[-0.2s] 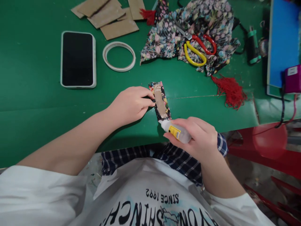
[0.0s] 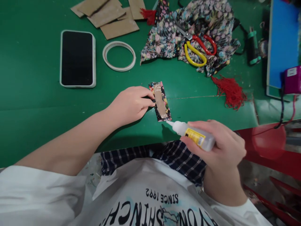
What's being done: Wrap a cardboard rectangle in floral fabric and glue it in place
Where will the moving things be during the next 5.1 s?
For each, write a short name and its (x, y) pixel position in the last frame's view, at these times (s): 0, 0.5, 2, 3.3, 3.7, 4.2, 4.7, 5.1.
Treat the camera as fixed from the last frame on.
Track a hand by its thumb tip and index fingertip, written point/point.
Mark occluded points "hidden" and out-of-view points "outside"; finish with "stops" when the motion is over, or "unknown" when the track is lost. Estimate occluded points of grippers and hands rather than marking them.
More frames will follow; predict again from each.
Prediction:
white glue bottle with yellow label: (194, 135) (188, 131) (184, 114) (209, 123) (215, 71) (168, 66) (209, 60) (205, 74)
left hand: (150, 103)/(154, 107) (150, 103)/(154, 106) (150, 103)/(154, 107) (150, 103)/(155, 107) (150, 104)/(154, 107) (150, 103)/(154, 107) (149, 103)/(153, 106) (143, 91)/(148, 94)
right hand: (180, 134)/(186, 127) (179, 131)/(186, 125) (170, 114)/(180, 112) (217, 116)/(207, 114) (230, 51)/(210, 65) (162, 56)/(170, 69) (221, 54)/(211, 58) (196, 83)/(203, 74)

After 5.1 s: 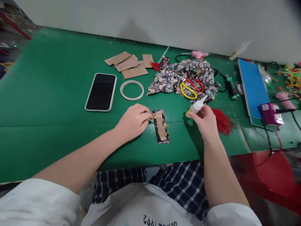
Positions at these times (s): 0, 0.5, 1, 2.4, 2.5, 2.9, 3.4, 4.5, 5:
left hand: (148, 117)/(152, 119) (128, 78)/(129, 61) (154, 111)/(155, 107) (155, 110)/(153, 111) (155, 110)/(154, 111) (153, 108)/(156, 101) (153, 124)/(154, 120) (151, 120)/(154, 118) (156, 114)/(152, 102)
right hand: (190, 113)/(195, 106) (194, 117)/(203, 106) (168, 114)/(165, 104) (167, 111)/(159, 101) (165, 112)/(158, 101) (164, 110)/(155, 99) (155, 109)/(154, 110) (156, 109)/(156, 111) (157, 108)/(157, 110)

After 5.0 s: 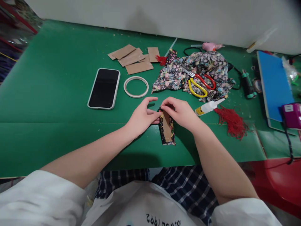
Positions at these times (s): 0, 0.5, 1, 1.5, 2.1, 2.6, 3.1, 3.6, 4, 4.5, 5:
cardboard rectangle wrapped in floral fabric: (167, 127) (167, 126) (167, 127) (166, 128) (165, 132) (160, 137) (158, 137) (156, 138) (160, 135) (162, 138) (161, 140)
left hand: (161, 113)/(157, 100) (164, 117)/(159, 103) (164, 118)/(160, 104) (163, 118)/(160, 105) (163, 119)/(160, 106) (162, 120)/(159, 110) (162, 121)/(159, 112) (162, 121)/(157, 114) (163, 124)/(160, 116) (164, 127)/(162, 117) (163, 127)/(161, 117)
right hand: (163, 107)/(162, 109) (166, 103)/(164, 104) (169, 115)/(164, 108) (165, 118)/(162, 106) (164, 124)/(160, 109) (166, 137)/(160, 112) (168, 135)/(160, 113) (178, 122)/(161, 114) (179, 115)/(167, 106) (167, 118)/(167, 123) (166, 119)/(167, 123)

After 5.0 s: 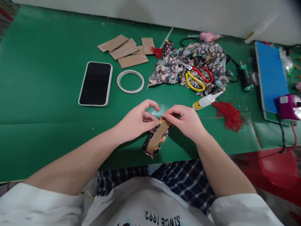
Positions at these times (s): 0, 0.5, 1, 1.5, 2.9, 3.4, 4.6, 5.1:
cardboard rectangle wrapped in floral fabric: (158, 136) (159, 133) (159, 134) (157, 133) (158, 125) (153, 108) (160, 106) (157, 113)
left hand: (160, 123)/(157, 113) (160, 122)/(158, 112) (160, 122)/(158, 113) (160, 121)/(157, 112) (158, 112)/(152, 106) (145, 98)/(135, 90) (152, 100)/(157, 104) (161, 115)/(159, 118)
right hand: (163, 115)/(164, 119) (165, 115)/(165, 121) (166, 114)/(165, 120) (167, 116)/(166, 120) (177, 103)/(170, 105) (174, 106)/(165, 106) (168, 104)/(170, 104) (164, 111)/(164, 101)

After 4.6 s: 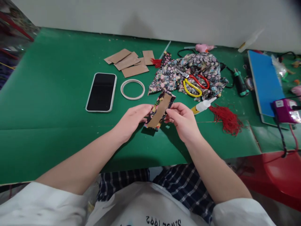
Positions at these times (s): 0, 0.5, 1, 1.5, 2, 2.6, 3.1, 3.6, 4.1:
cardboard rectangle wrapped in floral fabric: (159, 111) (156, 118) (157, 121) (157, 125) (157, 123) (157, 125) (157, 124) (159, 128) (158, 127)
left hand: (152, 106)/(157, 109) (160, 120)/(159, 123) (161, 121)/(160, 126) (160, 123)/(161, 126) (161, 124)/(161, 129) (161, 125)/(161, 130) (161, 125)/(160, 129) (163, 130)/(161, 135) (162, 129)/(157, 136)
right hand: (167, 110)/(169, 109) (163, 116)/(163, 107) (163, 116)/(164, 105) (163, 123)/(162, 104) (171, 116)/(166, 102) (165, 123)/(163, 107) (183, 124)/(184, 91) (173, 113)/(169, 110) (171, 113)/(168, 115)

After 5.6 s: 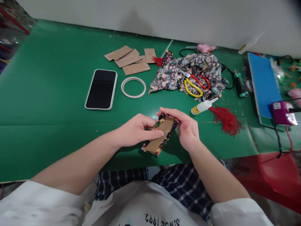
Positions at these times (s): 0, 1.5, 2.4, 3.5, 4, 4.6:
cardboard rectangle wrapped in floral fabric: (160, 134) (159, 137) (156, 139) (159, 139) (159, 137) (156, 135)
right hand: (185, 123)/(160, 111) (207, 137)/(178, 105) (165, 151)/(165, 116) (167, 156)/(163, 124) (220, 139)/(200, 112) (169, 152)/(178, 127)

